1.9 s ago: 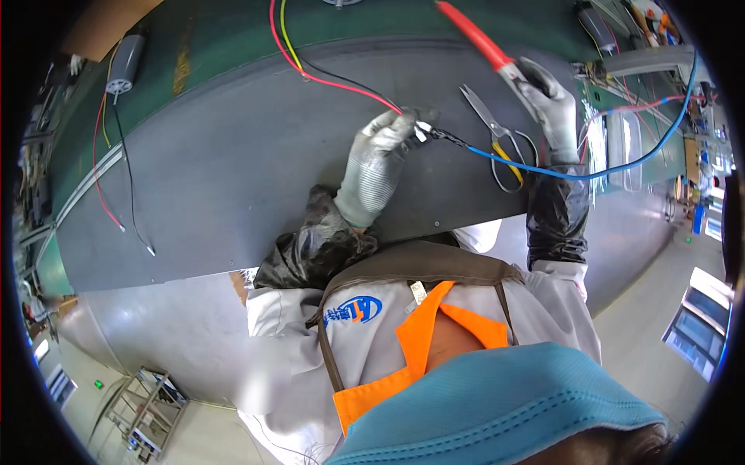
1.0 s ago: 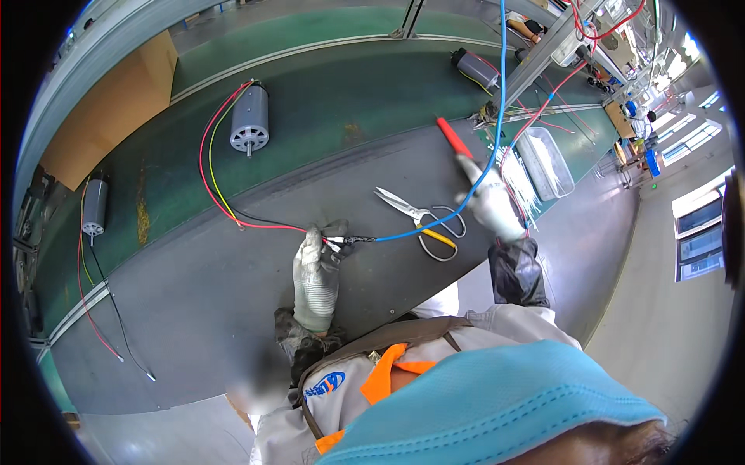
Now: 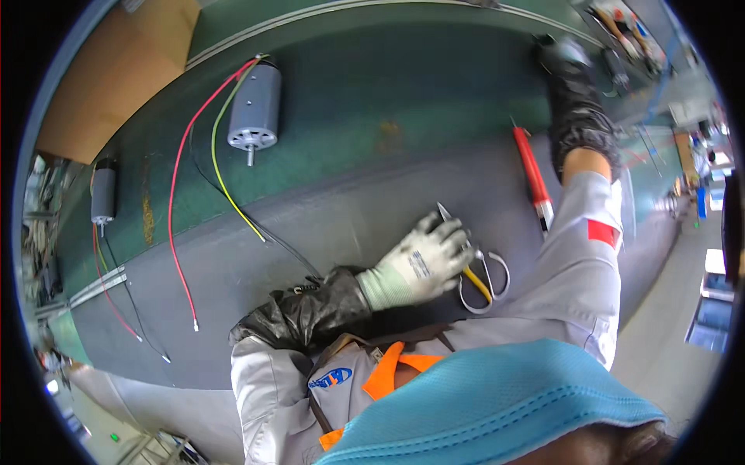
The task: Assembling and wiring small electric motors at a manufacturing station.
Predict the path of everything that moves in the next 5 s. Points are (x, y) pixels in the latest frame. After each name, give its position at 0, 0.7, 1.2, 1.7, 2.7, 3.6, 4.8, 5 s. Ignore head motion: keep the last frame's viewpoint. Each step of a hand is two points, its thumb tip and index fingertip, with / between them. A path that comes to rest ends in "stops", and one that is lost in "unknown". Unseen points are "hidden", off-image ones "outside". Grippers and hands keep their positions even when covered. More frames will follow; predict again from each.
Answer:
yellow-handled scissors: (470, 256) (470, 256) (470, 256) (470, 256) (445, 284) (493, 220) stops
grey motor with wire leads: (553, 69) (505, 73) (347, 287) (364, 349) (359, 310) (354, 314) (333, 326) (333, 326)
white zip tie: hidden hidden hidden hidden hidden hidden (369, 355) (325, 332)
left hand: (453, 280)/(475, 248) (472, 266)/(488, 243) (310, 207)/(314, 190) (293, 278)/(329, 286) (335, 246)/(331, 230) (324, 264)/(320, 252) (291, 280)/(287, 286) (292, 303)/(293, 308)
right hand: (545, 44)/(555, 43) (495, 78)/(498, 43) (359, 243)/(348, 190) (354, 334)/(350, 316) (485, 288)/(481, 260) (620, 250)/(619, 244) (426, 345)/(400, 333) (376, 341)/(354, 335)

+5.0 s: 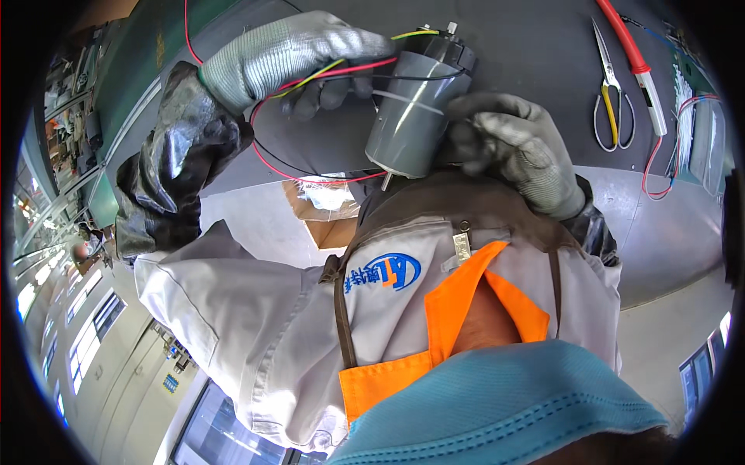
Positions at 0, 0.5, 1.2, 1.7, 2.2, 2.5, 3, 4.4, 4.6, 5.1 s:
yellow-handled scissors: (610, 81) (610, 81) (610, 81) (610, 81) (610, 81) (610, 81) (610, 81) (605, 140) (594, 140) (546, 100)
grey motor with wire leads: (419, 107) (416, 110) (440, 122) (440, 122) (458, 126) (465, 121) (464, 126) (457, 129) (457, 129) (425, 146)
white zip tie: (410, 101) (402, 63) (464, 34) (476, 40) (490, 53) (496, 54) (495, 38) (510, 55) (506, 46) (422, 52)
left hand: (374, 47)/(369, 71) (388, 21)/(385, 29) (443, 47)/(447, 45) (462, 52)/(458, 38) (459, 68)/(460, 31) (460, 71)/(469, 46) (476, 89)/(472, 71) (523, 25)/(513, 35) (471, 1)/(495, 7) (387, 17)/outside
right hand: (480, 127)/(448, 116) (462, 80)/(433, 53) (492, 43)/outside (485, 41)/outside (521, 48)/(512, 38) (530, 47)/(524, 37) (523, 17)/(522, 15) (599, 177)/(621, 146) (569, 174)/(577, 121) (529, 132)/(539, 119)

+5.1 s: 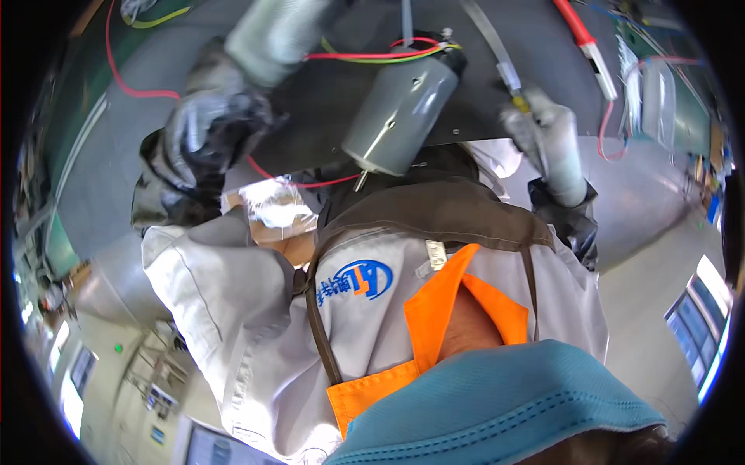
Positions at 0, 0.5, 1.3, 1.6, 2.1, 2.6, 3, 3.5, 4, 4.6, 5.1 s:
red and white test probe: (583, 41) (583, 41) (583, 41) (583, 41) (583, 41) (583, 41) (583, 41) (583, 41) (583, 41) (599, 51) outside
yellow-handled scissors: (512, 84) (566, 75) stops
grey motor with wire leads: (405, 110) (404, 108) outside outside stops
blue test cable with clips: hidden hidden (605, 25) (605, 25) (477, 45) (553, 86) (537, 81) (532, 88) (522, 93) (486, 27) (499, 34)
left hand: outside (318, 114)/(304, 58) outside (302, 5)/outside (369, 67)/(389, 74) outside outside outside outside/(452, 5) outside outside
right hand: (496, 112)/(504, 103) (506, 110)/(496, 106) outside (643, 67)/(657, 69) (438, 89)/(432, 89) (526, 41)/outside (504, 41)/outside (501, 41)/outside (492, 43)/(500, 2) (606, 86)/(623, 64) outside

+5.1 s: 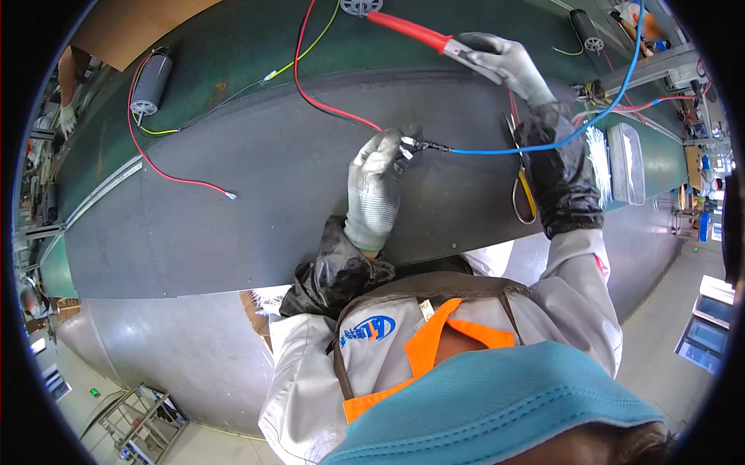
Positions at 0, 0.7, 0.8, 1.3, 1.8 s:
red and white test probe: (440, 43) (529, 98) (545, 114) (557, 124) (557, 124)
blue test cable with clips: (459, 151) (453, 167) (453, 167) (478, 178) hidden
left hand: (387, 135)/(411, 130) (385, 145)/(407, 139) (383, 140)/(411, 139) (333, 138)/(337, 147) (425, 137)/(433, 104)
right hand: (473, 54)/(465, 37) (545, 123)/(548, 100) (552, 141)/(559, 119) (483, 192)/(465, 176) (457, 69)/(447, 59)

